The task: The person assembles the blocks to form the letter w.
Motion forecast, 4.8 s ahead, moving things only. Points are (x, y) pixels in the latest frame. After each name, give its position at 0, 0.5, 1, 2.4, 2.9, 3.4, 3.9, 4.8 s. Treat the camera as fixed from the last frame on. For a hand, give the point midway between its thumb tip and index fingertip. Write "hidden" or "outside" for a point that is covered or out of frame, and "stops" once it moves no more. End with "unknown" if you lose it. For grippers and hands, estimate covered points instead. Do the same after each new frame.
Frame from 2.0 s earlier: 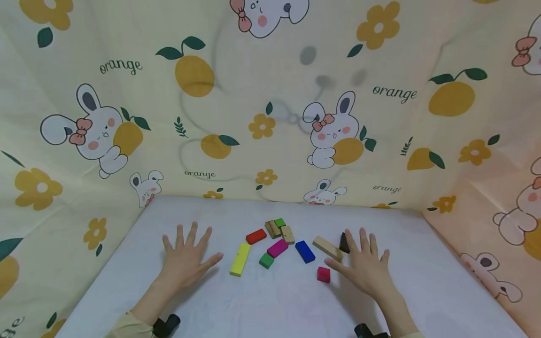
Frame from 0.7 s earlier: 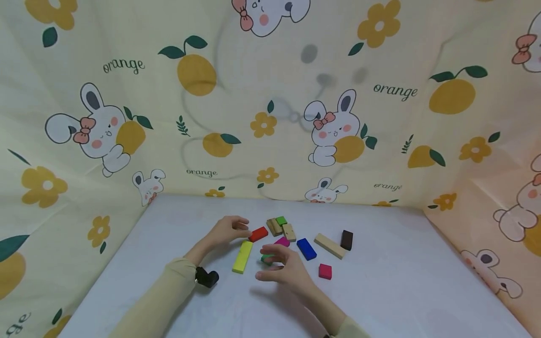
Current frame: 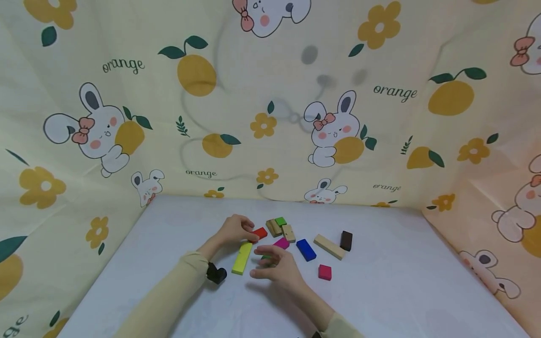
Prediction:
long yellow block: (242, 258) (242, 258) (242, 258) (243, 264) (256, 280) (264, 283) (265, 286) (266, 287)
red-orange rectangular block: (259, 234) (258, 234) (258, 234) (257, 234) (250, 240) (250, 246) stops
left hand: (262, 232) (260, 232) (259, 231) (258, 232) (253, 238) (251, 238) (254, 241) (253, 245)
right hand: (259, 257) (255, 254) (254, 255) (251, 261) (263, 275) (272, 278) stops

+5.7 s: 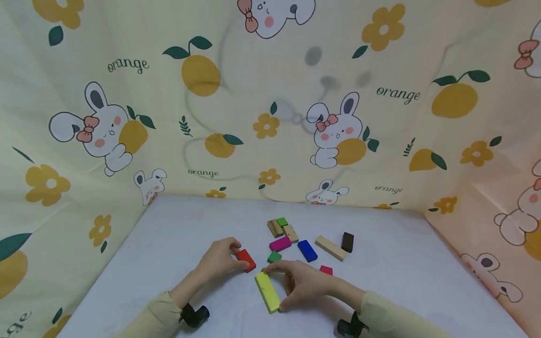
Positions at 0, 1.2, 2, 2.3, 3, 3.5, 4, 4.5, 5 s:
long yellow block: (268, 292) (256, 282) stops
dark green square block: (274, 257) (274, 257) (274, 257) (274, 257) (274, 258) (274, 257) (278, 256) (281, 270) (280, 292)
right hand: (276, 286) (267, 280) (265, 280) (281, 257) (283, 256) (282, 257) (287, 256) (291, 269) (288, 287)

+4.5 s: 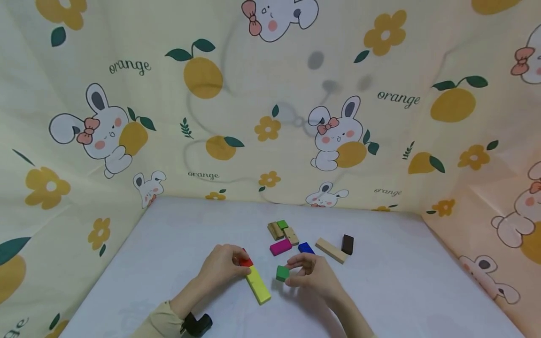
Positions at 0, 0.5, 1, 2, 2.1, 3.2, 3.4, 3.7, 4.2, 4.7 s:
dark green square block: (282, 273) (282, 295) (277, 304) stops
right hand: (292, 272) (289, 289) (283, 300) (284, 300) (284, 299) (300, 247) (294, 241) (287, 240) (289, 243) (291, 247)

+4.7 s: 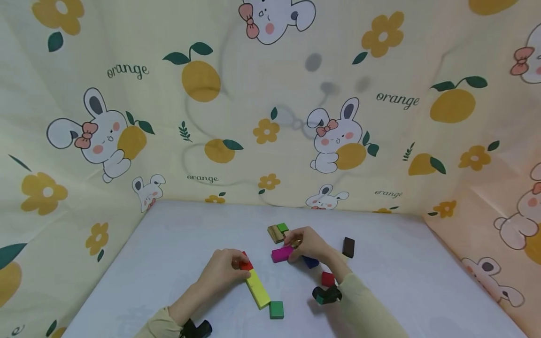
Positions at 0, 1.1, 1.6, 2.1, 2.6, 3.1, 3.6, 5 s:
magenta rectangular block: (282, 253) (293, 289) stops
right hand: (291, 251) (304, 276) (300, 283) (299, 281) (296, 283) (296, 283) (296, 280) (281, 231)

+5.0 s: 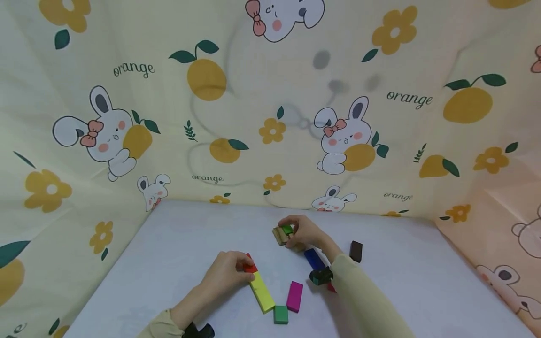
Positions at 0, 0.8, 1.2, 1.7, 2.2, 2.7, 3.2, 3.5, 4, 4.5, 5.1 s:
short grainy wooden block: (280, 236) (280, 236) (281, 238) (292, 238) (305, 261) (304, 269) (300, 272) stops
right hand: (287, 233) (287, 234) (287, 235) (297, 236) (310, 260) (309, 269) (309, 270) (309, 272) (307, 273) (305, 272) (303, 268)

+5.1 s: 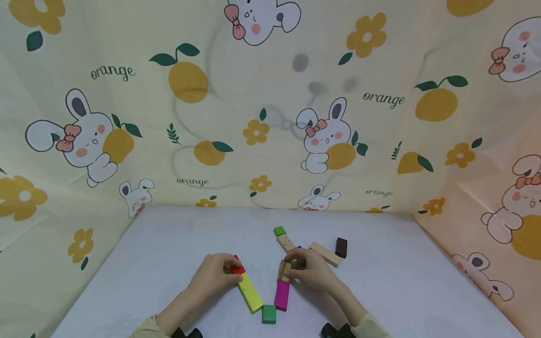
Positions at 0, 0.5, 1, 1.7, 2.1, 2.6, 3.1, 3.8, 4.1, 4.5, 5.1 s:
lime green square block: (279, 231) (279, 231) (279, 231) (279, 231) (279, 231) (279, 231) (279, 231) (278, 232) (280, 231) (287, 234) (299, 265)
right hand: (290, 266) (292, 266) (291, 266) (291, 266) (290, 266) (298, 253) (293, 227) (286, 229) (287, 228) (295, 233) (307, 264)

